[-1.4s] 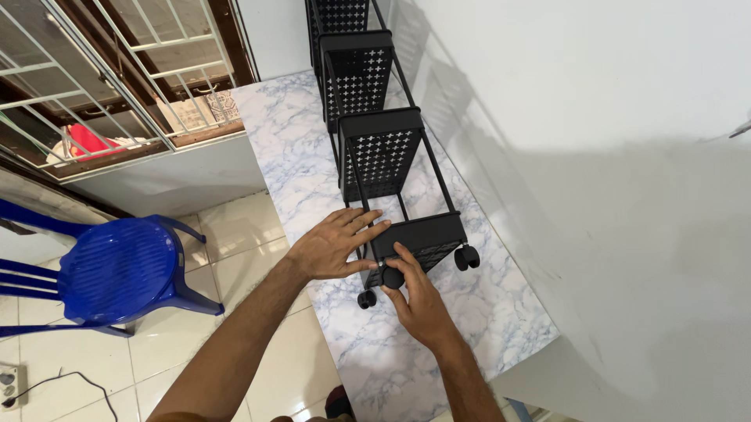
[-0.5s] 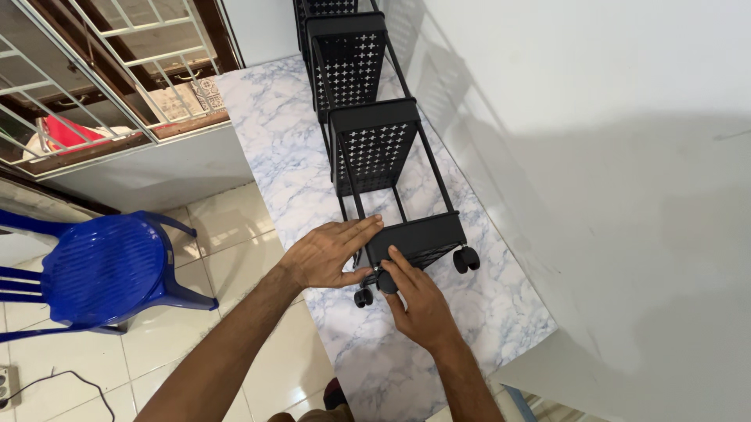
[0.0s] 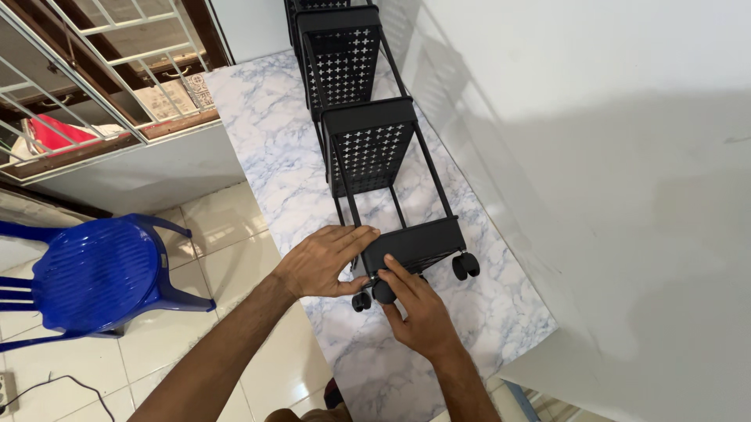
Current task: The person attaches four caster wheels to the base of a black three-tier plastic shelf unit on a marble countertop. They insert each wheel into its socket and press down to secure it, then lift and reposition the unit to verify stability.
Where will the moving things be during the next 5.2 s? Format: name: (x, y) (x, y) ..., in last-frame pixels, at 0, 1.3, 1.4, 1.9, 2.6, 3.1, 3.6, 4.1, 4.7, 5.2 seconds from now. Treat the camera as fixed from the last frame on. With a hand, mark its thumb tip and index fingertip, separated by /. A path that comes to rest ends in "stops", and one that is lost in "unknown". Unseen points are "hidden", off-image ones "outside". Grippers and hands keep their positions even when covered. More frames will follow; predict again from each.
black caster wheel: (384, 291) (378, 309) (376, 305) (371, 305) (371, 322) (386, 325) (382, 321) (390, 302) (386, 301) (383, 296)
left hand: (366, 278)/(373, 231) (367, 267)/(367, 223) (369, 267)/(367, 226) (372, 275)/(368, 228) (375, 278)/(369, 230) (377, 277)/(371, 230) (378, 284)/(371, 230) (381, 296)/(371, 230) (381, 311)/(376, 240) (380, 312)/(373, 241)
right hand: (385, 304)/(382, 274) (377, 296)/(380, 269) (377, 292)/(384, 269) (368, 281)/(378, 276) (359, 304)/(388, 279) (391, 283)/(399, 269) (382, 302)/(392, 277) (386, 299)/(398, 266) (386, 299)/(389, 263) (384, 302)/(384, 269)

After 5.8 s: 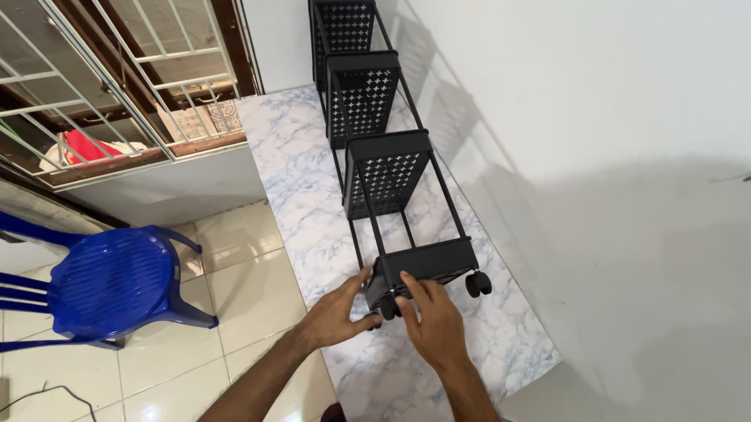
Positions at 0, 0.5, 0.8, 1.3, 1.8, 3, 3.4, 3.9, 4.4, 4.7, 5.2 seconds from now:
black tiered shelf cart: (383, 162) (379, 164) (381, 169) (378, 180) (378, 185) (398, 173) (402, 164) (406, 168) (414, 165) (412, 159) (413, 154)
black caster wheel: (388, 308) (350, 284) stops
left hand: (377, 321)/(365, 267) (349, 308)/(351, 291) (344, 311)/(345, 295) (342, 317)/(338, 298) (353, 314)/(341, 297) (387, 182)/(370, 158) (381, 185)/(365, 164) (388, 195)/(379, 170) (392, 208)/(383, 170) (391, 210)/(383, 169) (388, 216)/(375, 180)
right hand: (397, 299)/(403, 274) (370, 263)/(385, 236) (374, 260)/(386, 236) (389, 266)/(397, 245) (406, 274)/(413, 253) (395, 318)/(406, 292) (393, 318)/(404, 288) (460, 277)/(482, 254) (452, 273)/(454, 251) (448, 265)/(456, 243) (435, 269)/(452, 242)

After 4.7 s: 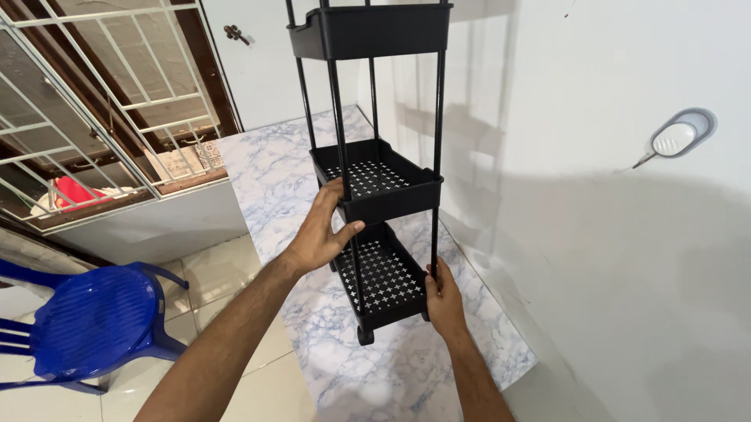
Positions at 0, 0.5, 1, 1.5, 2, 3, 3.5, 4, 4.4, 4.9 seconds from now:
black tiered shelf cart: (377, 176) (374, 170) (372, 167) (370, 159) (371, 159) (374, 170) (373, 171) (369, 161) stops
left hand: (363, 224)/(353, 188) (361, 230)/(348, 198) (360, 236)/(348, 206) (357, 246)/(345, 214) (351, 252)/(341, 225) (342, 233)/(319, 204) (350, 248)/(311, 223) (315, 299)/(317, 282) (301, 310)/(303, 325) (295, 359)/(295, 342)
right hand: (429, 277)/(435, 256) (416, 281)/(431, 255) (420, 259)/(435, 232) (435, 216)/(429, 203) (427, 218)/(417, 214) (421, 224)/(414, 222) (415, 239)/(438, 228) (407, 295)/(419, 280) (413, 301)/(406, 308) (397, 346)/(398, 322)

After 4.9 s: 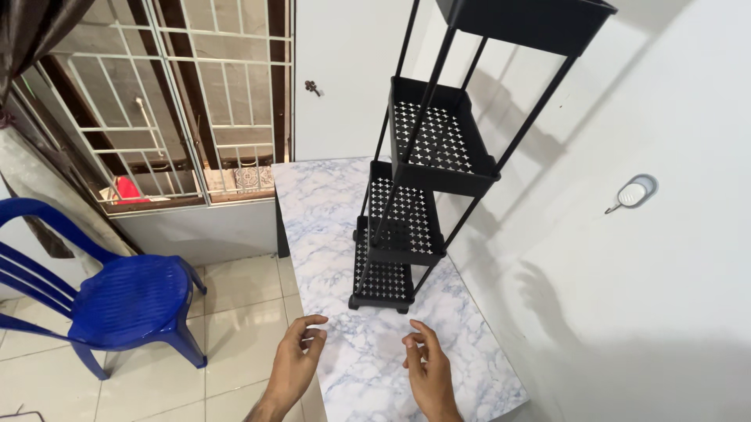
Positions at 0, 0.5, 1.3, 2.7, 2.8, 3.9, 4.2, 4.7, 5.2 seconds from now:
black tiered shelf cart: (420, 182) (420, 182) (420, 182) (439, 163) (439, 160) (397, 209) (391, 213) stops
left hand: (323, 335)/(324, 322) (312, 305)/(316, 294) (334, 266)/(340, 259) (427, 137)/(427, 131) (423, 118)/(421, 117) (354, 173)/(358, 185) (350, 180)/(353, 193) stops
right hand: (409, 340)/(411, 323) (404, 317)/(412, 302) (385, 298)/(406, 291) (391, 275)/(390, 276) (394, 276)/(391, 277) (394, 299)/(396, 295) (384, 295)/(389, 293) (379, 282)/(384, 279) (382, 277)/(387, 276)

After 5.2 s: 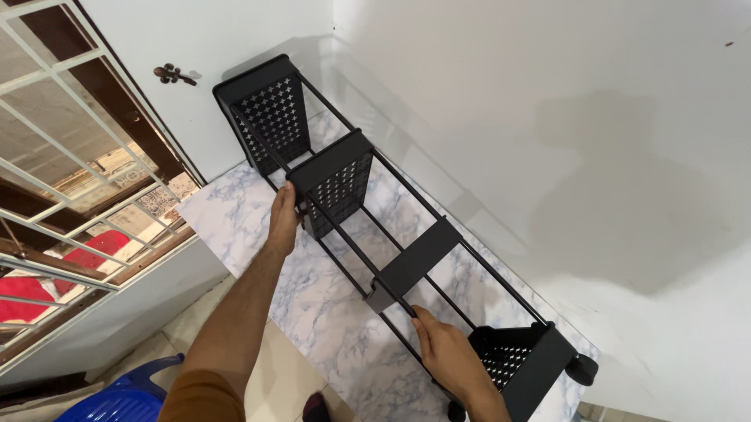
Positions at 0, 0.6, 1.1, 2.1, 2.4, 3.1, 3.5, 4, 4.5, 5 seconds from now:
black tiered shelf cart: (373, 226) (374, 220) (394, 231) (411, 234) stops
black caster wheel: (512, 397) (512, 397) (512, 397) (512, 397) (512, 397) (512, 397) (512, 397) (512, 397) (506, 393) (497, 396)
black caster wheel: (581, 369) (581, 369) (581, 369) (585, 323) (570, 314) (576, 327) stops
left hand: (286, 184)/(299, 185) (275, 183)/(269, 177) (289, 208)/(272, 197) (505, 355)/(489, 310) (489, 317)/(494, 295) (476, 334)/(485, 317) (480, 340)/(476, 305) (465, 346)/(451, 315) (475, 337)/(452, 331) (469, 332)/(455, 334)
right hand: (414, 322)/(414, 308) (417, 322)/(416, 305) (444, 337)/(445, 307) (552, 318)/(562, 289) (532, 320)/(546, 285) (463, 392)/(463, 357) (449, 404)/(454, 389) (511, 392)/(510, 370) (479, 391)/(496, 362) (484, 378)/(476, 381)

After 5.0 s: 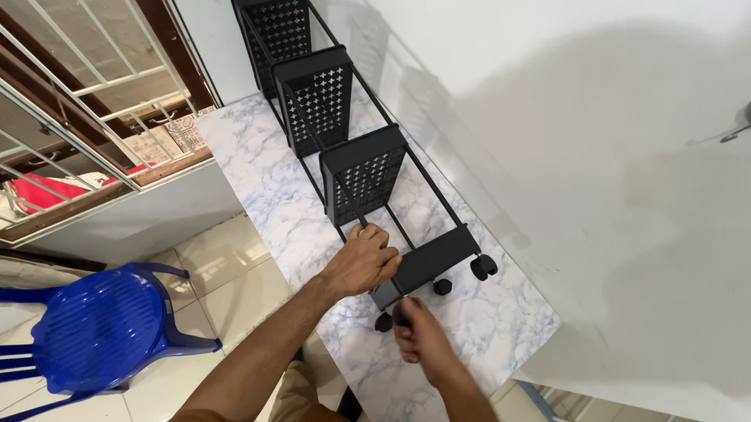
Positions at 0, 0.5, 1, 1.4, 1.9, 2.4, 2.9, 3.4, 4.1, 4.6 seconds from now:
left hand: (398, 261)/(389, 263) (397, 259)/(386, 263) (399, 260)/(387, 267) (400, 261)/(389, 268) (394, 260)/(385, 264) (395, 258)/(384, 263) (395, 258)/(385, 264) (398, 260)/(383, 262) (399, 259)/(388, 266) (401, 259)/(393, 240)
right hand: (403, 303)/(399, 309) (393, 322)/(425, 292) (401, 316)/(416, 292) (392, 316)/(414, 296) (385, 319)/(411, 292) (391, 322)/(410, 296) (388, 312)/(413, 297) (417, 289)/(408, 302) (397, 297)/(407, 296) (406, 294)/(411, 297)

